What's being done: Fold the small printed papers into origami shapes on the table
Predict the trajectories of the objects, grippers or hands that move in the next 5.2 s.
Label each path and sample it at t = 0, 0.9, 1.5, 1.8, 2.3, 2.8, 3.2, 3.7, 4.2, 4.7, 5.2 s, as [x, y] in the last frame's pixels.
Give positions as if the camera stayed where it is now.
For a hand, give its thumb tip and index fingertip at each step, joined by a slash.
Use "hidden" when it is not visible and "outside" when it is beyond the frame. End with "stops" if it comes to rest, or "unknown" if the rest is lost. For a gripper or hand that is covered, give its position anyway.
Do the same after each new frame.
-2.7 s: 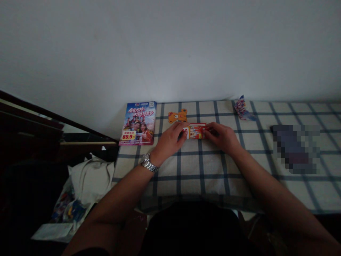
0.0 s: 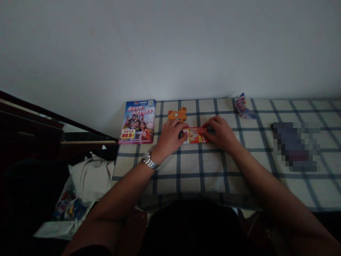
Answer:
left hand: [186, 134]/[188, 128] [185, 135]/[193, 133] [186, 134]/[187, 127] [186, 133]/[187, 128] [186, 134]/[184, 128] [186, 134]/[183, 129] [186, 134]/[183, 129] [186, 134]/[183, 129] stops

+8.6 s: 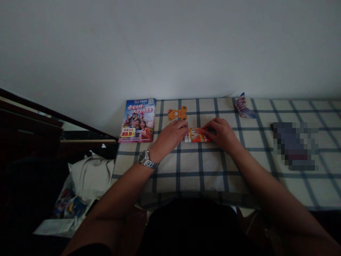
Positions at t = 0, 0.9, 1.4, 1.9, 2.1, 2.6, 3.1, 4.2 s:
left hand: [187, 134]/[190, 135] [197, 145]/[197, 135] [196, 143]/[198, 136] [195, 141]/[197, 136] [195, 140]/[197, 136] [195, 140]/[196, 137] [195, 140]/[195, 138] [197, 141]/[199, 134]
right hand: [204, 131]/[204, 130] [203, 131]/[204, 131] [200, 135]/[203, 130] [200, 139]/[198, 131] [200, 139]/[198, 132] [199, 140]/[198, 132] [199, 140]/[198, 131] [203, 140]/[199, 130]

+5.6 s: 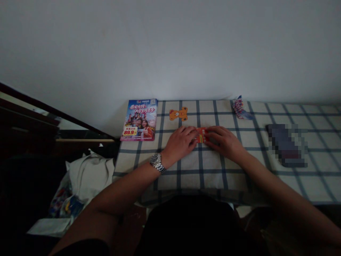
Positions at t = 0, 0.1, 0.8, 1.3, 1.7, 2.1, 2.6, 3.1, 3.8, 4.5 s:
small red and white printed paper: [200, 135] [200, 135] [199, 133] [199, 133] [198, 137] [198, 140] [197, 142] [197, 143] [195, 145] [196, 141]
left hand: [196, 140]/[199, 133] [196, 140]/[199, 133] [196, 143]/[199, 132] [194, 133]/[193, 132] [193, 131]/[190, 133] [195, 134]/[190, 138] [195, 132]/[193, 133] [195, 131]/[192, 134] [196, 134]/[194, 136] [193, 130]/[191, 132]
right hand: [207, 142]/[204, 138] [206, 142]/[205, 139] [207, 141]/[202, 139] [212, 135]/[208, 135] [203, 133]/[201, 132] [197, 134]/[196, 135] [196, 134]/[197, 136] [195, 135]/[197, 137] [195, 136]/[195, 139] [198, 132]/[196, 135]

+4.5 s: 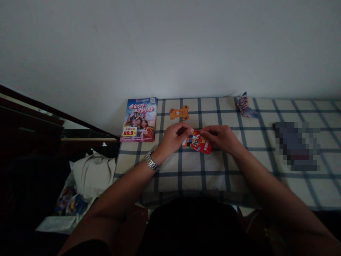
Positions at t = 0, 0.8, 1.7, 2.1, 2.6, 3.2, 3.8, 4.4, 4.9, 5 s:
small red and white printed paper: [197, 142] [194, 144] [195, 140] [196, 135] [195, 131] stops
left hand: [194, 130]/[192, 132] [194, 134]/[193, 135] [193, 131]/[191, 133] [189, 132]/[191, 129] [188, 131]/[189, 129] [189, 135]/[192, 131] [192, 141]/[195, 137] [194, 141]/[197, 134] [195, 139]/[196, 136] [195, 138]/[196, 135]
right hand: [199, 132]/[198, 135] [199, 135]/[199, 140] [204, 131]/[204, 136] [205, 129]/[202, 126] [204, 133]/[199, 128] [201, 136]/[197, 132] [204, 132]/[199, 128] [202, 136]/[199, 130] [206, 134]/[204, 131] [207, 134]/[207, 132]

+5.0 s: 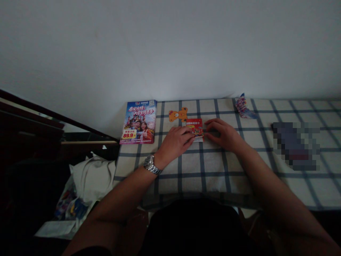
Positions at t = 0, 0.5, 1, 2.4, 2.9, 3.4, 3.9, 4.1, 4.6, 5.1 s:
left hand: [195, 139]/[195, 137] [189, 136]/[200, 125] [184, 132]/[187, 129] [192, 140]/[194, 134] [195, 144]/[197, 138] [195, 144]/[198, 142] [196, 147]/[201, 142] stops
right hand: [206, 135]/[206, 133] [203, 138]/[208, 135] [204, 136]/[201, 130] [207, 137]/[203, 135] [206, 136]/[204, 135] [203, 131]/[203, 130] [201, 131]/[202, 129] [201, 130]/[201, 129] [202, 138]/[197, 135] [203, 138]/[196, 134]

